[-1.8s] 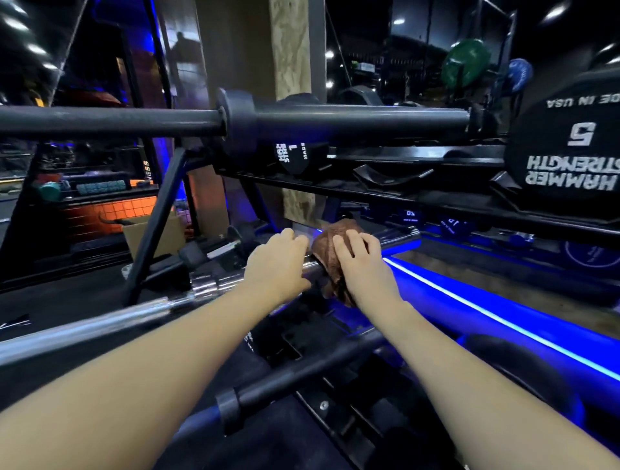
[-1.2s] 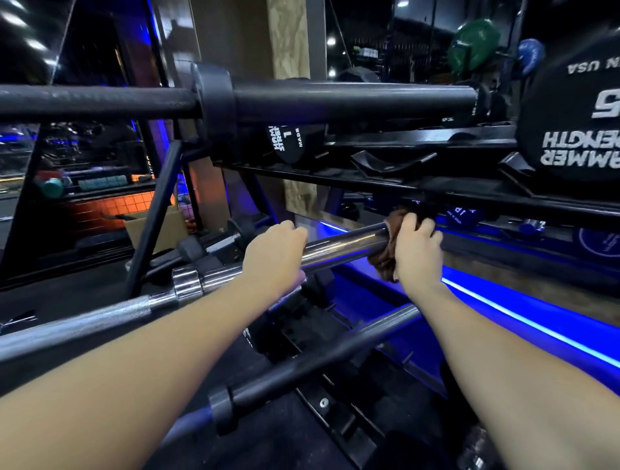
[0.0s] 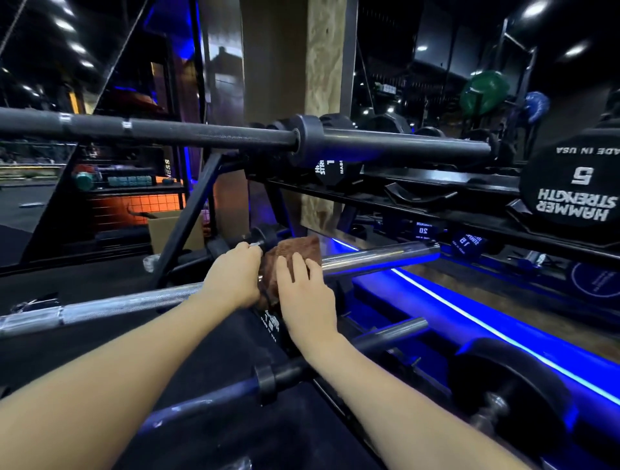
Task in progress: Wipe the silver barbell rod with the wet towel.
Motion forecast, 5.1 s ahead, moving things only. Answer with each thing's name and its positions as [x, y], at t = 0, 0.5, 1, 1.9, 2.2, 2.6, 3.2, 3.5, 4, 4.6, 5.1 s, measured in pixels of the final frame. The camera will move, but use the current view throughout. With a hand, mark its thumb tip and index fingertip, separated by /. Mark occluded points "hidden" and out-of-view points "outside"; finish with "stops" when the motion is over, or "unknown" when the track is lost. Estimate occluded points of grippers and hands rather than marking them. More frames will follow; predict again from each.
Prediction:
brown towel: [289, 266] [285, 264] [352, 255] [420, 263] [383, 269] [323, 283] [288, 284] [291, 264] [292, 266] [306, 260] [384, 252]
left hand: [259, 283]/[257, 261] [268, 293]/[256, 283] [313, 269]/[307, 247] [361, 265]/[361, 249] [350, 275]/[348, 250] [291, 290]/[291, 246] [262, 275]/[264, 255] [264, 297]/[254, 275] [275, 291]/[265, 266] [277, 288]/[255, 282] [357, 267]/[350, 241]
right hand: [295, 290]/[286, 282] [291, 279]/[285, 267] [367, 274]/[356, 257] [426, 266]/[437, 253] [387, 275]/[391, 254] [326, 290]/[328, 261] [282, 330]/[286, 289] [296, 306]/[289, 265] [291, 290]/[282, 264] [312, 297]/[299, 260] [384, 272]/[376, 238]

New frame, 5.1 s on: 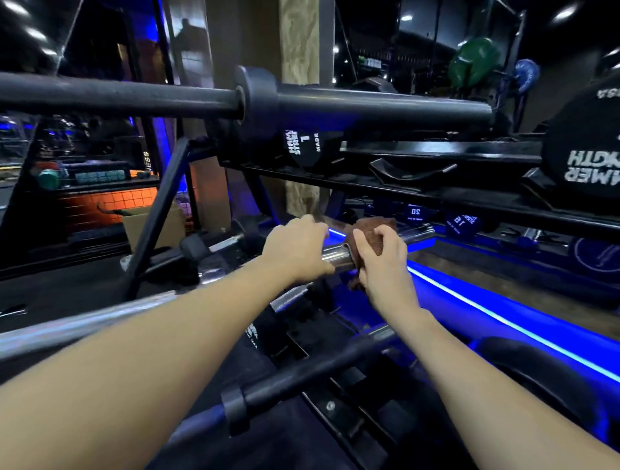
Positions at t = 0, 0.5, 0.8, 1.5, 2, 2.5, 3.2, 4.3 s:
brown towel: [369, 242] [416, 253] [393, 268] [253, 320] [260, 263] [258, 266] [316, 259] [359, 276]
left hand: [335, 264]/[326, 232] [351, 256]/[354, 237] [344, 267]/[346, 243] [217, 321]/[206, 255] [220, 319]/[207, 257] [219, 313]/[201, 295] [251, 271]/[245, 249] [318, 276]/[318, 248]
right hand: [370, 267]/[359, 226] [422, 253]/[424, 223] [389, 268]/[401, 236] [248, 324]/[246, 272] [270, 317]/[251, 275] [259, 308]/[246, 263] [314, 280]/[301, 240] [356, 275]/[363, 242]

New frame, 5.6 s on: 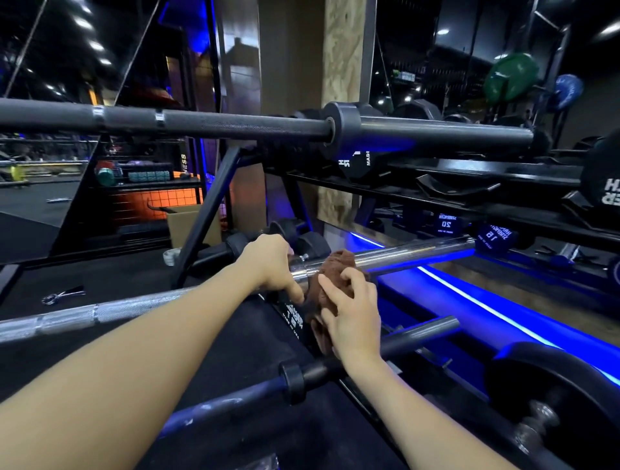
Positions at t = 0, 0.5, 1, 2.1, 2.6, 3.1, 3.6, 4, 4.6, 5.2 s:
brown towel: [328, 289] [388, 274] [446, 264] [418, 299] [405, 278] [422, 288] [410, 291] [429, 275] [368, 245] [318, 260]
left hand: [305, 299]/[284, 261] [354, 266]/[352, 244] [409, 255]/[413, 241] [399, 259]/[404, 259] [373, 255]/[379, 248] [402, 242]/[375, 227] [415, 253]/[411, 261] [421, 242]/[386, 220] [363, 235]/[367, 235] [304, 253]/[294, 266]
right hand: [322, 319]/[316, 282] [385, 282]/[389, 253] [450, 268]/[455, 242] [421, 289]/[421, 252] [442, 247]/[432, 243] [441, 238]/[427, 237] [431, 250]/[446, 236] [424, 273]/[432, 244] [362, 269]/[365, 215] [307, 258]/[309, 223]

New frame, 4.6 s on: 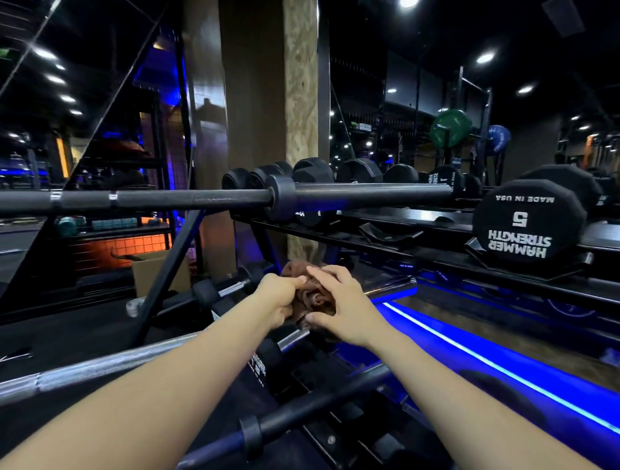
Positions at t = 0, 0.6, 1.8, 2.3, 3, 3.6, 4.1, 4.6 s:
brown towel: [310, 293] [267, 309] [269, 312] [275, 305] [391, 282] [353, 296] [285, 311] [260, 316]
left hand: [307, 284]/[309, 284] [255, 303]/[246, 316] [253, 348]/[233, 326] [256, 340]/[237, 323] [333, 308]/[335, 287] [328, 314]/[331, 286] [268, 337]/[250, 292] [250, 351]/[238, 319]
right hand: [303, 317]/[306, 266] [256, 309]/[259, 275] [273, 327]/[262, 290] [281, 318]/[264, 290] [392, 303]/[391, 270] [351, 318]/[352, 281] [288, 336]/[285, 292] [262, 341]/[261, 291]

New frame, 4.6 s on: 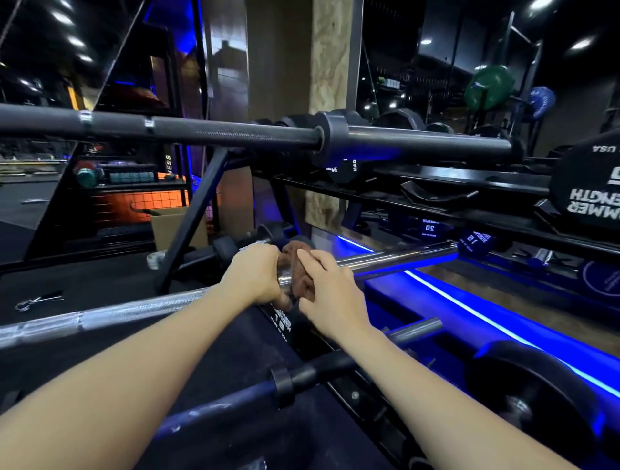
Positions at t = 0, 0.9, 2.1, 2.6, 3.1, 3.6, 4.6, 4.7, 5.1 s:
brown towel: [300, 271] [295, 266] [298, 266] [384, 253] [442, 249] [385, 256] [313, 288] [317, 292] [324, 285]
left hand: [289, 306]/[275, 273] [292, 298]/[271, 254] [293, 312]/[270, 282] [364, 276]/[358, 245] [371, 265]/[374, 250] [359, 273]/[357, 249] [295, 305]/[276, 277] [296, 306]/[276, 278] [290, 312]/[279, 260]
right hand: [301, 297]/[301, 245] [304, 294]/[306, 245] [306, 294]/[300, 248] [395, 274]/[387, 238] [446, 263]/[453, 239] [388, 268]/[386, 240] [315, 295]/[308, 258] [320, 301]/[309, 266] [333, 272]/[330, 265]

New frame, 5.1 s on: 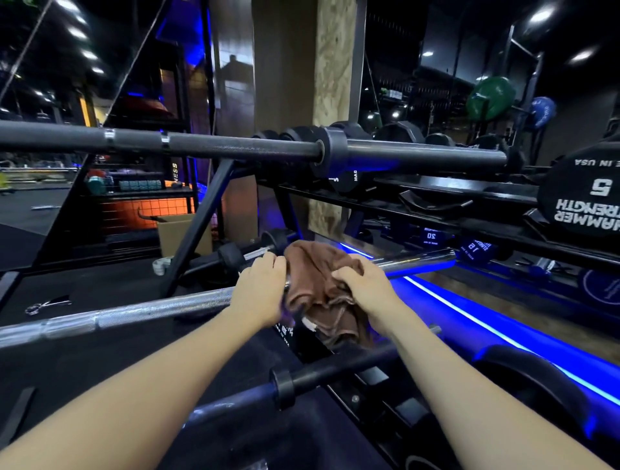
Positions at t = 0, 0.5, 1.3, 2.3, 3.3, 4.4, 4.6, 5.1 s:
brown towel: [324, 289] [298, 273] [307, 276] [322, 267] [429, 271] [313, 321] [320, 326] [307, 306]
left hand: [292, 314]/[282, 265] [288, 308]/[280, 273] [293, 309]/[280, 276] [306, 296]/[290, 258] [379, 277]/[380, 254] [292, 306]/[278, 283] [299, 303]/[284, 265] [269, 284]/[270, 260]
right hand: [332, 276]/[329, 270] [288, 277]/[295, 254] [306, 291]/[298, 274] [326, 274]/[323, 256] [437, 271]/[428, 248] [318, 307]/[301, 273] [324, 310]/[302, 280] [298, 274]/[271, 249]

